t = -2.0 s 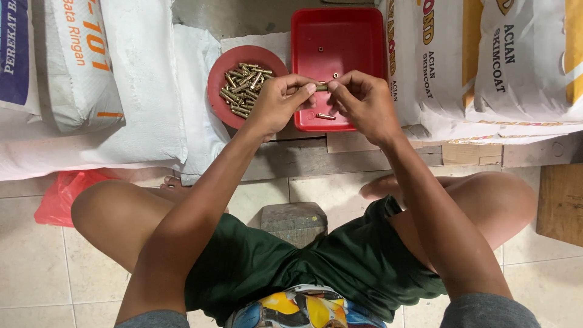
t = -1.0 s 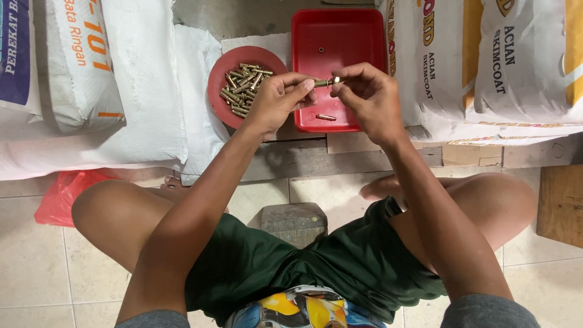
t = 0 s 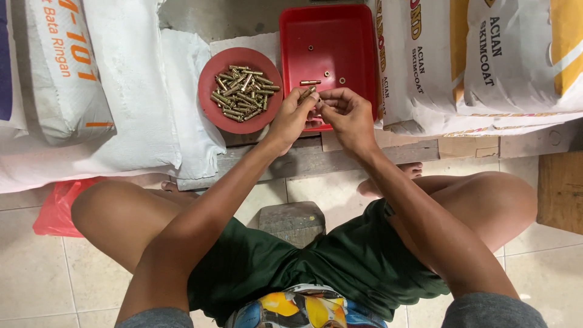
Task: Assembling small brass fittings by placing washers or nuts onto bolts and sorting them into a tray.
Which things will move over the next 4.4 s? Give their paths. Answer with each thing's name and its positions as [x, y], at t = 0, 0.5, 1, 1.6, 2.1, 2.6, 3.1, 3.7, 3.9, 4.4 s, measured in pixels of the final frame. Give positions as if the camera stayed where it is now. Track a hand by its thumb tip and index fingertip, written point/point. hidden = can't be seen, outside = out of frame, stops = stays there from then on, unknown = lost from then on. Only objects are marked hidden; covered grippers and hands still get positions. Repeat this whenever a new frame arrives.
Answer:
brass anchor bolt: [308, 92] [314, 94] [318, 94] [299, 91] [303, 91] [314, 90] [321, 85] [334, 77] [324, 87] [324, 87]
left hand: [317, 92]/[319, 97] [321, 98]/[322, 102] [313, 98]/[316, 104] [318, 96]/[302, 103] [320, 104]/[308, 99] [310, 94]/[313, 105] [305, 82]/[316, 72] [315, 85]/[318, 73] [304, 81]/[287, 55] [288, 70]/[287, 56]
right hand: [318, 106]/[319, 94] [320, 105]/[323, 94] [317, 102]/[316, 90] [322, 94]/[322, 85] [322, 102]/[321, 95] [319, 94]/[316, 86] [333, 84]/[325, 80] [342, 84]/[336, 82] [352, 72]/[366, 53] [362, 56]/[361, 48]

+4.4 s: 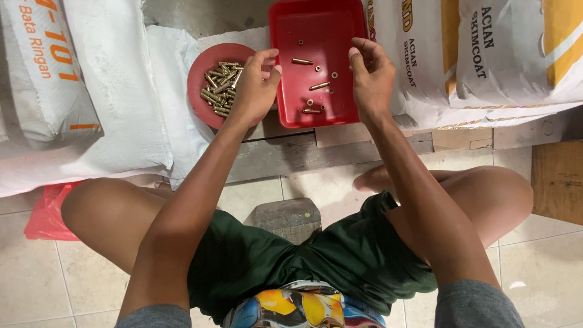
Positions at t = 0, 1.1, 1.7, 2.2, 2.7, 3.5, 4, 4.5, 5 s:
brass anchor bolt: hidden hidden [262, 75] [298, 71] [309, 80] [294, 84] [297, 88] [289, 91] [290, 94]
left hand: [278, 66]/[277, 50] [246, 108]/[243, 99] [252, 77]/[254, 71] [300, 66]/[304, 54] [296, 81]/[301, 74] [296, 88]/[300, 78] [294, 91]/[299, 85] [289, 96]/[297, 87] [289, 97]/[295, 91]
right hand: [353, 50]/[352, 41] [268, 90]/[262, 89] [272, 80]/[265, 72] [304, 87]/[305, 78] [316, 92]/[312, 74] [311, 82]/[309, 81] [309, 89]/[306, 80] [306, 85]/[304, 95] [299, 94]/[297, 87]

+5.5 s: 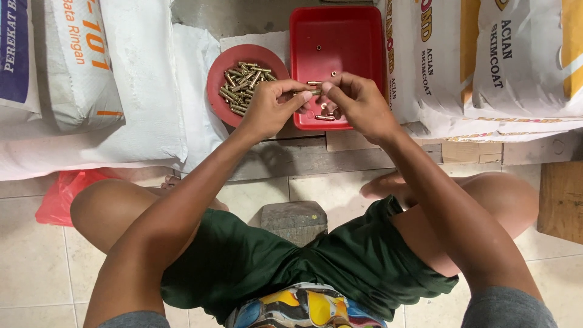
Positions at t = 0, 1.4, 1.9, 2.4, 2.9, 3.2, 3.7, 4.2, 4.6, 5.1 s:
brass anchor bolt: [309, 93] [313, 87] [315, 87] [312, 87] [309, 84] [306, 81] [309, 84] [308, 82] [310, 86] [312, 91]
left hand: [309, 95]/[314, 89] [312, 90]/[318, 87] [311, 83]/[320, 87] [317, 87]/[323, 85] [316, 94]/[322, 78] [317, 82]/[321, 71] [319, 93]/[322, 81] [314, 92]/[317, 78] [317, 92]/[320, 80] [310, 91]/[316, 97]
right hand: [325, 87]/[320, 90] [324, 92]/[323, 85] [319, 93]/[319, 80] [318, 90]/[318, 83] [325, 88]/[324, 85] [324, 84]/[328, 72] [327, 81]/[322, 94] [329, 74]/[324, 84] [321, 90]/[323, 85] [317, 96]/[316, 90]

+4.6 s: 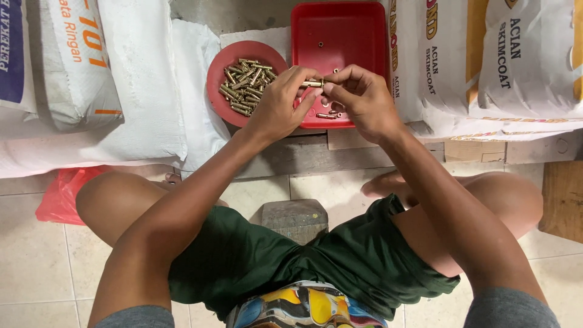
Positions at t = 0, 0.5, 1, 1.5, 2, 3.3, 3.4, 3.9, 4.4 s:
brass anchor bolt: [312, 84] [314, 90] [313, 86] [315, 80] [311, 95] [330, 85] [324, 84] [324, 82] [330, 81]
small brass nut: [324, 84] [324, 85] [323, 86] [332, 76] [324, 94] [301, 73] stops
left hand: [320, 90]/[323, 78] [312, 89]/[318, 95] [317, 92]/[323, 80] [304, 75]/[318, 73] [317, 89]/[318, 105] [329, 90]/[333, 90] [327, 93]/[329, 88] [325, 82]/[329, 88] [322, 83]/[330, 72]
right hand: [323, 88]/[325, 83] [319, 94]/[318, 88] [323, 83]/[324, 90] [330, 80]/[331, 70] [328, 95]/[325, 88] [338, 86]/[333, 82] [339, 86]/[333, 85] [344, 83]/[345, 65] [346, 82]/[341, 74]

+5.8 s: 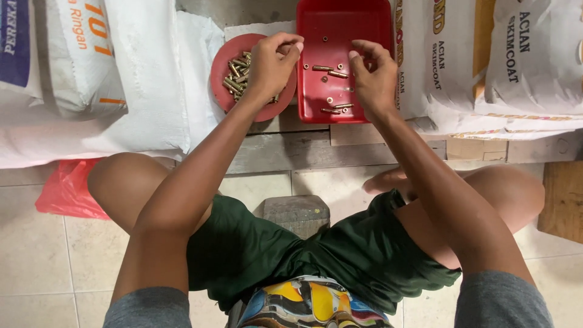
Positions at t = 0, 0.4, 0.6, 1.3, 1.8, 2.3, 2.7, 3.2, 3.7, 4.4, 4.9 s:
brass anchor bolt: hidden hidden hidden [287, 62] [330, 55] [345, 71] [339, 70] [335, 71] [342, 72] [333, 66] [323, 63]
left hand: [300, 45]/[303, 42] [273, 75]/[279, 75] [267, 94]/[267, 88] [281, 59]/[286, 56] [329, 63]/[333, 42] [346, 77]/[354, 62] [349, 70]/[348, 76] [348, 62]/[321, 85] [341, 58]/[336, 90] [337, 63]/[336, 75] [325, 64]/[319, 73]
right hand: [354, 53]/[352, 44] [286, 84]/[282, 88] [287, 87]/[284, 84] [294, 70]/[292, 72] [331, 77]/[334, 67] [356, 61]/[353, 76] [358, 64]/[353, 71] [353, 65]/[346, 84] [340, 83]/[338, 72] [344, 68]/[342, 75] [337, 56]/[336, 70]

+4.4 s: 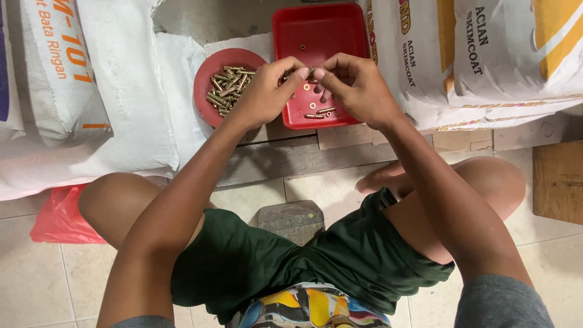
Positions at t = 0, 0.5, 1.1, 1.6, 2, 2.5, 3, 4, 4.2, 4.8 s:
brass anchor bolt: [305, 73] [295, 72] [291, 68] [300, 74] [296, 69] [301, 71] [303, 72] [305, 73] [305, 73] [299, 74]
left hand: [307, 70]/[309, 81] [297, 72]/[293, 81] [295, 71]/[295, 70] [295, 68]/[295, 81] [306, 72]/[308, 67] [306, 77]/[304, 69] [307, 76]/[302, 71] [300, 61]/[298, 77] [300, 64]/[303, 78] [310, 84]/[308, 64]
right hand: [315, 75]/[315, 81] [307, 63]/[308, 77] [303, 76]/[306, 78] [304, 78]/[302, 72] [310, 62]/[316, 79] [310, 75]/[313, 72] [315, 59]/[318, 83] [306, 75]/[305, 69] [309, 74]/[305, 67] [315, 74]/[314, 79]

